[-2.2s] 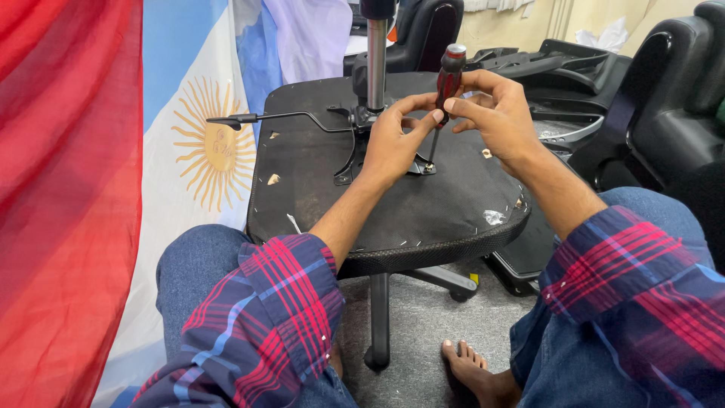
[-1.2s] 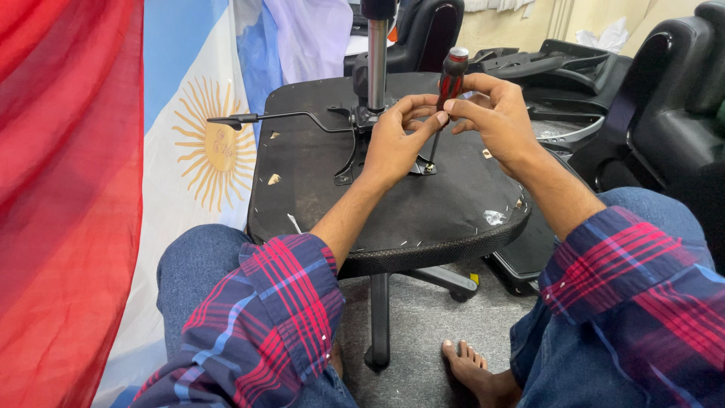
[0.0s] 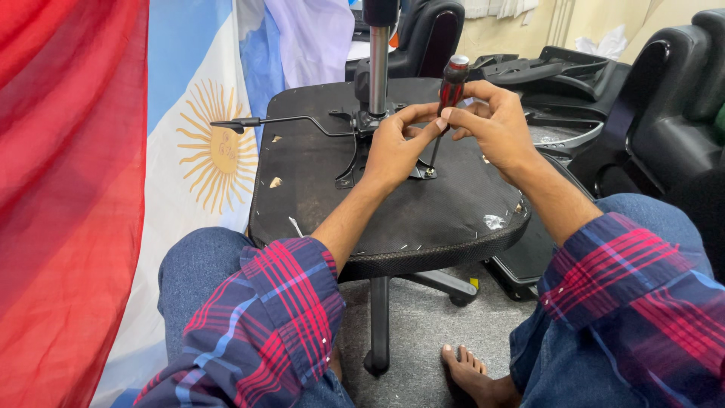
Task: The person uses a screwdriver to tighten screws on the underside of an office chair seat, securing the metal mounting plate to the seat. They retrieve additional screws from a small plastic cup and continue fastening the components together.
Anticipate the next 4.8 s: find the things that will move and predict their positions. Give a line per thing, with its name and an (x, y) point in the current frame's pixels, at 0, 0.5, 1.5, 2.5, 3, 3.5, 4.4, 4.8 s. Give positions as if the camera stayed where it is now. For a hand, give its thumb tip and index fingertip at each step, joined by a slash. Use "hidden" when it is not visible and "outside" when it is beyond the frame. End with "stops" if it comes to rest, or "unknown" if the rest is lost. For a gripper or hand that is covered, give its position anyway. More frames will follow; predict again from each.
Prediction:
red and black screwdriver: (445, 111) (447, 113) (447, 114) (448, 115) (449, 115) (460, 113) (455, 118) (454, 122)
left hand: (446, 123)/(442, 110) (446, 128)/(438, 111) (445, 128)/(438, 113) (453, 127)/(445, 111) (445, 136)/(440, 118) (416, 172)/(404, 145) (421, 152)/(414, 126) (456, 137)/(444, 121)
right hand: (447, 113)/(445, 99) (441, 115)/(445, 97) (440, 117)/(445, 102) (445, 119)/(452, 113) (444, 118)/(454, 109) (450, 115)/(463, 106) (437, 121)/(457, 117) (437, 122)/(454, 115)

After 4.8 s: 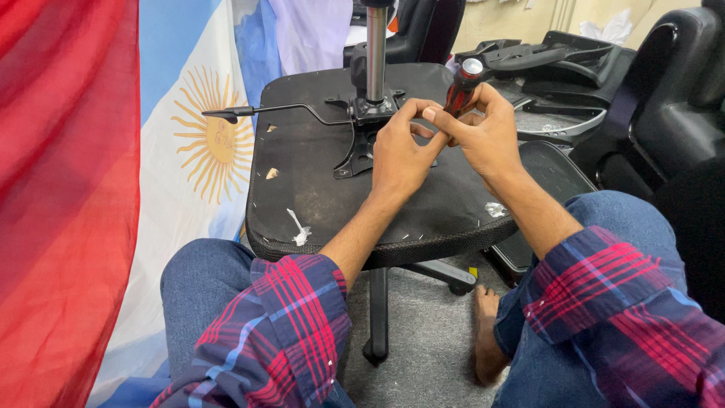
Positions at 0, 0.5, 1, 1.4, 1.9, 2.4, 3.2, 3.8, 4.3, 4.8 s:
red and black screwdriver: (451, 112) (448, 101) (447, 100) (445, 104) (439, 100) (447, 98) (458, 101) stops
small metal screw: (429, 159) (430, 160) (430, 161) (429, 159) (431, 159) (432, 159) (429, 160) (427, 158) (428, 162) (429, 175)
left hand: (452, 127)/(440, 111) (449, 119)/(440, 104) (440, 114)/(437, 94) (447, 121)/(438, 91) (436, 113)/(434, 89) (418, 139)/(417, 116) (408, 156)/(399, 140) (407, 154)/(399, 139) (407, 157)/(401, 144) (407, 168)/(401, 154)
right hand: (433, 112)/(451, 105) (451, 112)/(444, 95) (442, 109)/(449, 100) (433, 112)/(449, 105) (445, 103)/(443, 87) (441, 106)/(455, 94) (444, 107)/(447, 94) (443, 111)/(444, 97) (442, 104)/(441, 93) (442, 103)/(441, 96)

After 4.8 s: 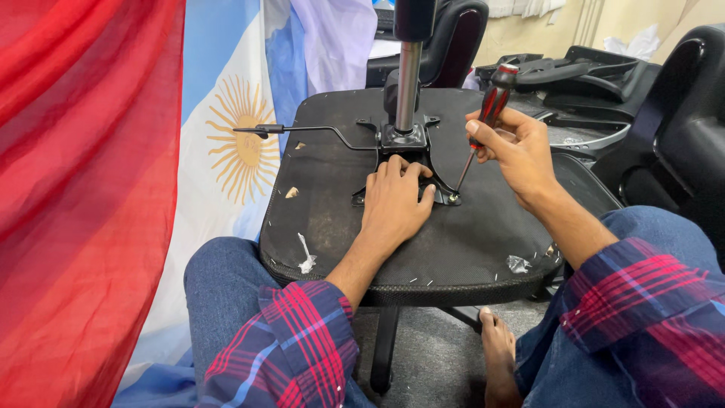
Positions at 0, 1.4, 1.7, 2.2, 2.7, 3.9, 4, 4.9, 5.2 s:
red and black screwdriver: (483, 128) (482, 133) (487, 133) (484, 131) (481, 131) (468, 128) (468, 128) (469, 128) (476, 129)
left hand: (432, 189)/(425, 175) (478, 159)/(466, 119) (484, 155)/(474, 136) (487, 154)/(476, 132) (483, 149)/(476, 126) (471, 145)/(461, 129) (470, 145)/(462, 129) (473, 149)/(463, 129) (475, 151)/(468, 133)
right hand: (471, 128)/(469, 120) (468, 140)/(484, 131) (470, 140)/(489, 123) (487, 134)/(483, 118) (488, 133)/(478, 115) (481, 129)/(477, 119) (482, 130)/(476, 120) (475, 135)/(475, 123) (482, 133)/(469, 117)

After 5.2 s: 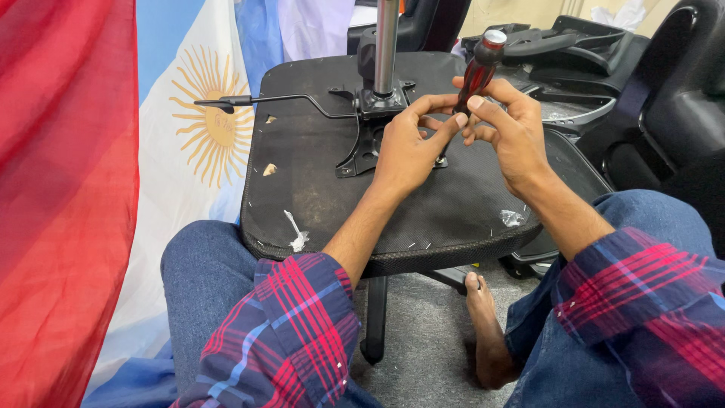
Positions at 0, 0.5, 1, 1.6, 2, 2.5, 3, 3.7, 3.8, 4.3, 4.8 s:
right hand: (474, 100)/(460, 83) (459, 105)/(460, 95) (467, 100)/(459, 87) (467, 107)/(468, 92) (468, 108)/(467, 91) (460, 112)/(467, 94) (467, 103)/(463, 91) (461, 107)/(469, 92) (464, 106)/(472, 89) (470, 105)/(467, 85) (465, 92)/(461, 77)

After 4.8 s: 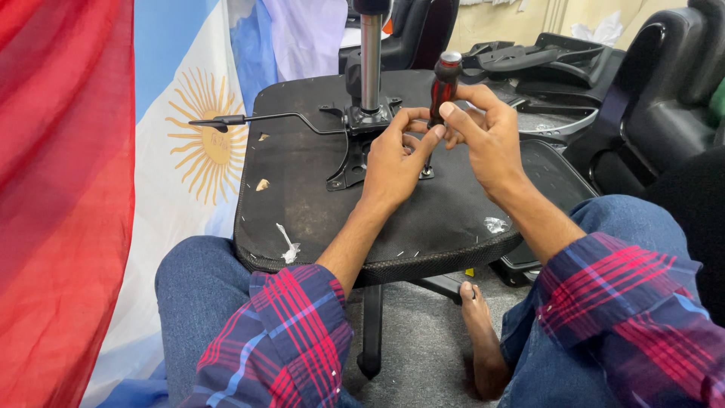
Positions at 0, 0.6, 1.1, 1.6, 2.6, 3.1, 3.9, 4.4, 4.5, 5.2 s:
left hand: (442, 132)/(433, 116) (429, 127)/(426, 92) (446, 103)/(432, 76) (431, 94)/(430, 75) (433, 107)/(426, 88) (444, 115)/(431, 94) (433, 112)/(428, 94) (446, 120)/(441, 102) (446, 119)/(440, 97) (451, 129)/(429, 105)
right hand: (445, 108)/(441, 94) (443, 106)/(441, 82) (436, 116)/(441, 88) (441, 115)/(442, 91) (436, 125)/(442, 99) (436, 131)/(438, 104) (435, 127)/(442, 108) (453, 126)/(455, 85) (462, 115)/(454, 84) (446, 110)/(446, 96)

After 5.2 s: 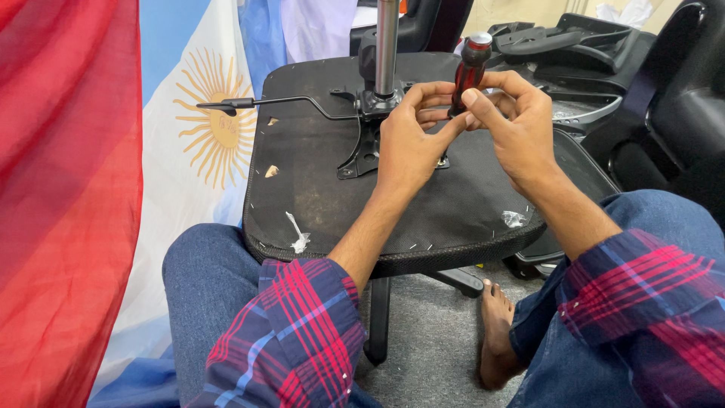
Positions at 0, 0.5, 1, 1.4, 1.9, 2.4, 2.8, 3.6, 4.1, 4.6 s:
left hand: (473, 118)/(450, 91) (463, 116)/(456, 95) (455, 123)/(456, 103) (461, 125)/(456, 104) (445, 150)/(444, 114) (430, 170)/(408, 137) (428, 174)/(404, 145) (410, 170)/(399, 153) (406, 166)/(400, 158) (404, 168)/(399, 160)
right hand: (469, 97)/(469, 82) (468, 90)/(467, 58) (463, 91)/(479, 70) (454, 90)/(484, 48) (466, 96)/(459, 60) (474, 109)/(468, 89) (456, 97)/(462, 75) (461, 92)/(467, 85) (467, 97)/(456, 83) (490, 101)/(469, 89)

